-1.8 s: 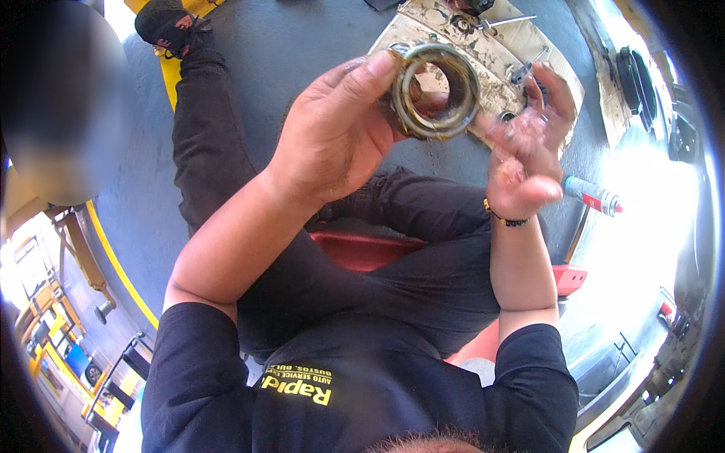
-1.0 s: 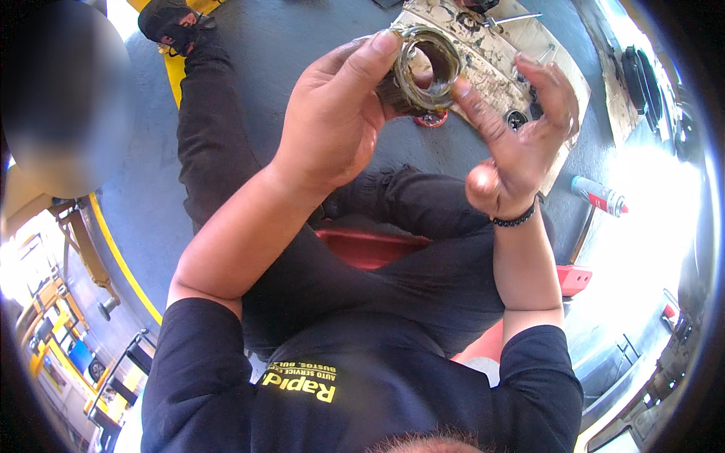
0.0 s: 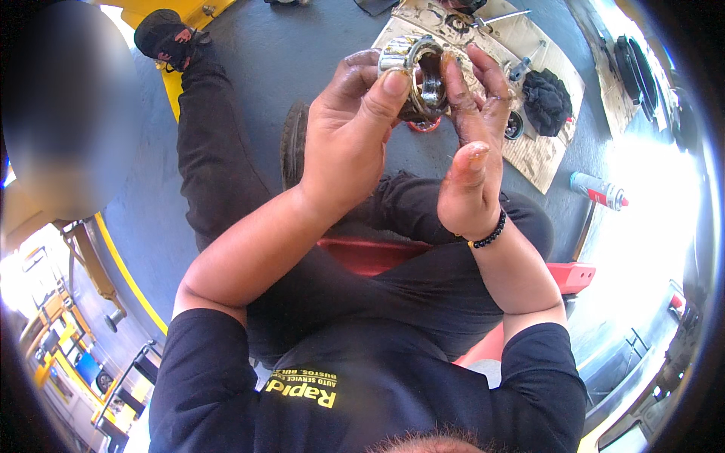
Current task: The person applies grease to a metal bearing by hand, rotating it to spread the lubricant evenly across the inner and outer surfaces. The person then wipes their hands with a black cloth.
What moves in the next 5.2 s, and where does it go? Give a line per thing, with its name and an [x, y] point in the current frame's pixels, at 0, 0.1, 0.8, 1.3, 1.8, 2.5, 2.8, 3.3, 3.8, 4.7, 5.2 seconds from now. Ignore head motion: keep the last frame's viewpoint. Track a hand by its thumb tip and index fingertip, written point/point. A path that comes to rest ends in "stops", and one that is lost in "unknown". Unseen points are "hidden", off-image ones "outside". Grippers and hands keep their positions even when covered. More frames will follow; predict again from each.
tapered roller bearing: [415, 77] [419, 83] [414, 80] [403, 70] [411, 77] [456, 119] [470, 115] [498, 111] [449, 100] [427, 91] [429, 89]
left hand: [386, 78]/[405, 61] [388, 83]/[412, 64] [380, 75]/[404, 63] [363, 74]/[391, 58] [365, 78]/[401, 67] [449, 170]/[445, 134] [454, 182]/[457, 128] [433, 94]/[430, 73] [414, 97]/[418, 91] [409, 100]/[407, 87] [415, 93]/[411, 87]
right hand: [481, 156]/[442, 59] [480, 160]/[439, 58] [478, 148]/[447, 62] [484, 200]/[425, 99] [462, 158]/[452, 63] [503, 147]/[445, 69] [530, 140]/[445, 77] [550, 110]/[475, 70] [495, 75]/[438, 75] [432, 122]/[455, 64] [411, 119]/[456, 52]

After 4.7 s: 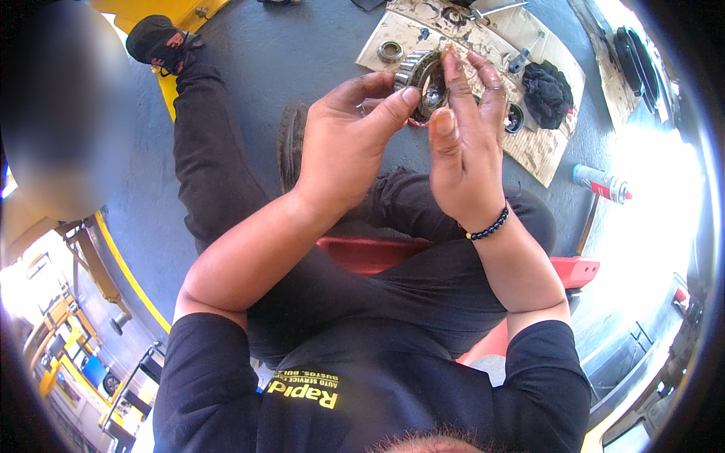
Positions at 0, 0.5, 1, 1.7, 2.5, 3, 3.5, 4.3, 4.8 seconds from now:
tapered roller bearing: [424, 86] [425, 84] [426, 83] [423, 84] [409, 71] [400, 65] [392, 70] [410, 76] [410, 82]
left hand: [405, 96]/[403, 83] [410, 89]/[407, 82] [405, 93]/[402, 79] [398, 89]/[401, 77] [350, 64]/[381, 60] [346, 58]/[372, 58] [336, 58]/[368, 60] [356, 60]/[388, 60] [359, 64]/[393, 67]
right hand: [428, 118]/[451, 57] [406, 115]/[452, 45] [458, 130]/[463, 52] [464, 145]/[451, 38] [443, 105]/[466, 38] [552, 141]/[449, 64] [520, 127]/[428, 75] [550, 119]/[420, 100] [481, 152]/[403, 98]

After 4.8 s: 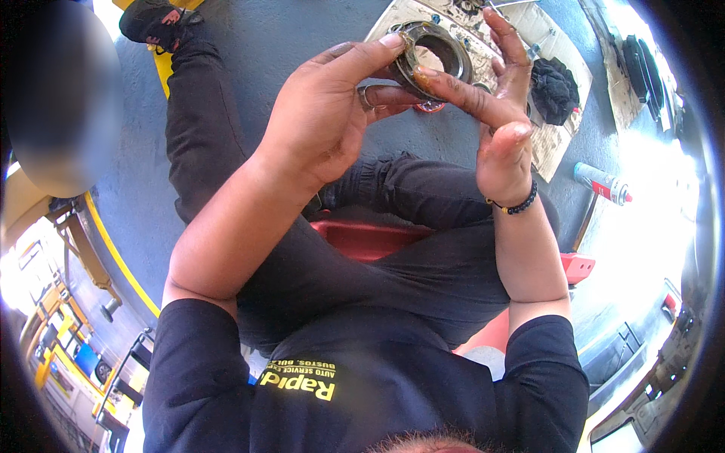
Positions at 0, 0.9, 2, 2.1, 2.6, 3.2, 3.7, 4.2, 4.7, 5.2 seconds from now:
tapered roller bearing: [431, 62] [430, 71] [441, 74] [446, 79] [413, 43] [455, 45] [538, 74] [541, 96] [534, 125] [388, 220]
left hand: [379, 38]/[413, 46] [378, 35]/[411, 45] [397, 58]/[420, 59] [408, 68]/[420, 60] [405, 62]/[392, 45] [411, 43]/[403, 24] outside outside outside [380, 86]/[377, 99]
right hand: [510, 141]/[423, 79] [497, 225]/[478, 71] [472, 170]/[444, 69] [492, 120]/[476, 35] [437, 71]/[420, 55] [437, 39]/[410, 31] [556, 139]/[492, 47] [592, 152]/[496, 68] [480, 236]/[475, 107] [409, 97]/[388, 124]

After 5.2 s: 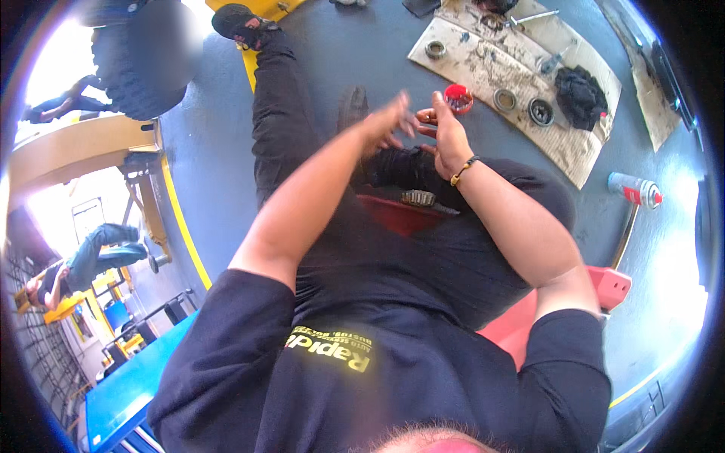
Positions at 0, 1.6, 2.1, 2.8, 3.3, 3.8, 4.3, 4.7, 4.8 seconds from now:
tapered roller bearing: [418, 198] [408, 176] [390, 91] [318, 11] [553, 154] [563, 125] [560, 113] [461, 84] [458, 89]
left hand: [414, 87]/[418, 102] [416, 171]/[408, 155] [397, 78]/[384, 52] outside [567, 82]/[566, 64] [554, 100]/[545, 47] [553, 151]/[561, 70] [446, 45]/[478, 55] [443, 48]/[474, 59]
right hand: [436, 96]/[421, 118] [513, 75]/[494, 68] [377, 130]/[413, 37] [349, 41]/outside [589, 118]/[555, 58] [627, 115]/[570, 96] [611, 107]/[559, 109] [528, 102]/[524, 101] [516, 115]/[519, 94]

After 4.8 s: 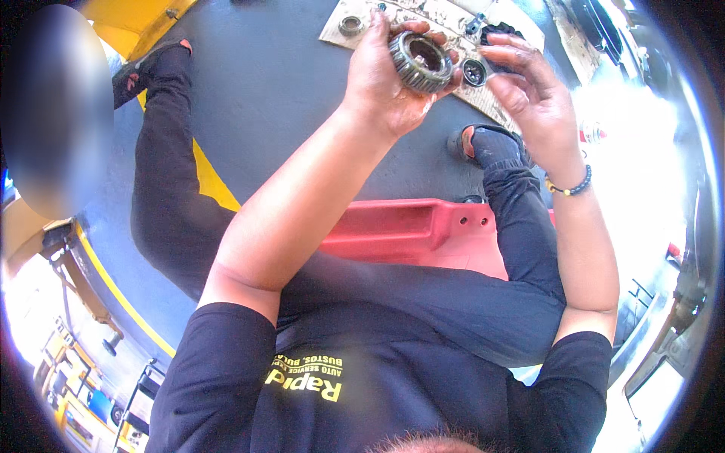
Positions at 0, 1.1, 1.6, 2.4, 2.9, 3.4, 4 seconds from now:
tapered roller bearing: [421, 61] [499, 69] [476, 56] [447, 60] [426, 31] [426, 31] hidden
black cloth: [500, 35] [500, 35] [500, 35] [500, 35] [511, 55] [529, 41] [522, 20]
left hand: [377, 16]/[421, 25] [456, 26]/[451, 19] [422, 15]/[444, 27] [428, 45]/[423, 38] [493, 46]/[494, 40] [514, 21]/[515, 17] [530, 12]/[535, 3]
right hand: [488, 85]/[481, 60] [505, 32]/[512, 14] [575, 55]/[557, 42] [606, 84]/[597, 71] [625, 115]/[604, 77] [630, 125]/[609, 80] [636, 129]/[624, 79]

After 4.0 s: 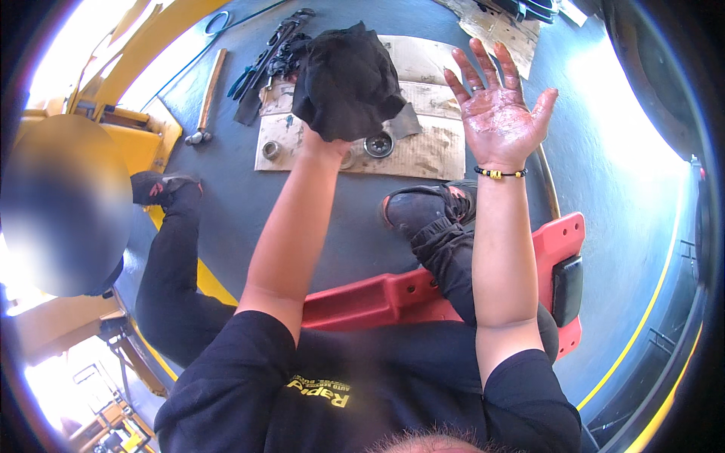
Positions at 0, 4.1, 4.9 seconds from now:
black cloth: [348, 84] [426, 216] [393, 240]
left hand: [347, 70]/[360, 48] [394, 222]/[417, 216] [389, 229]/[403, 219]

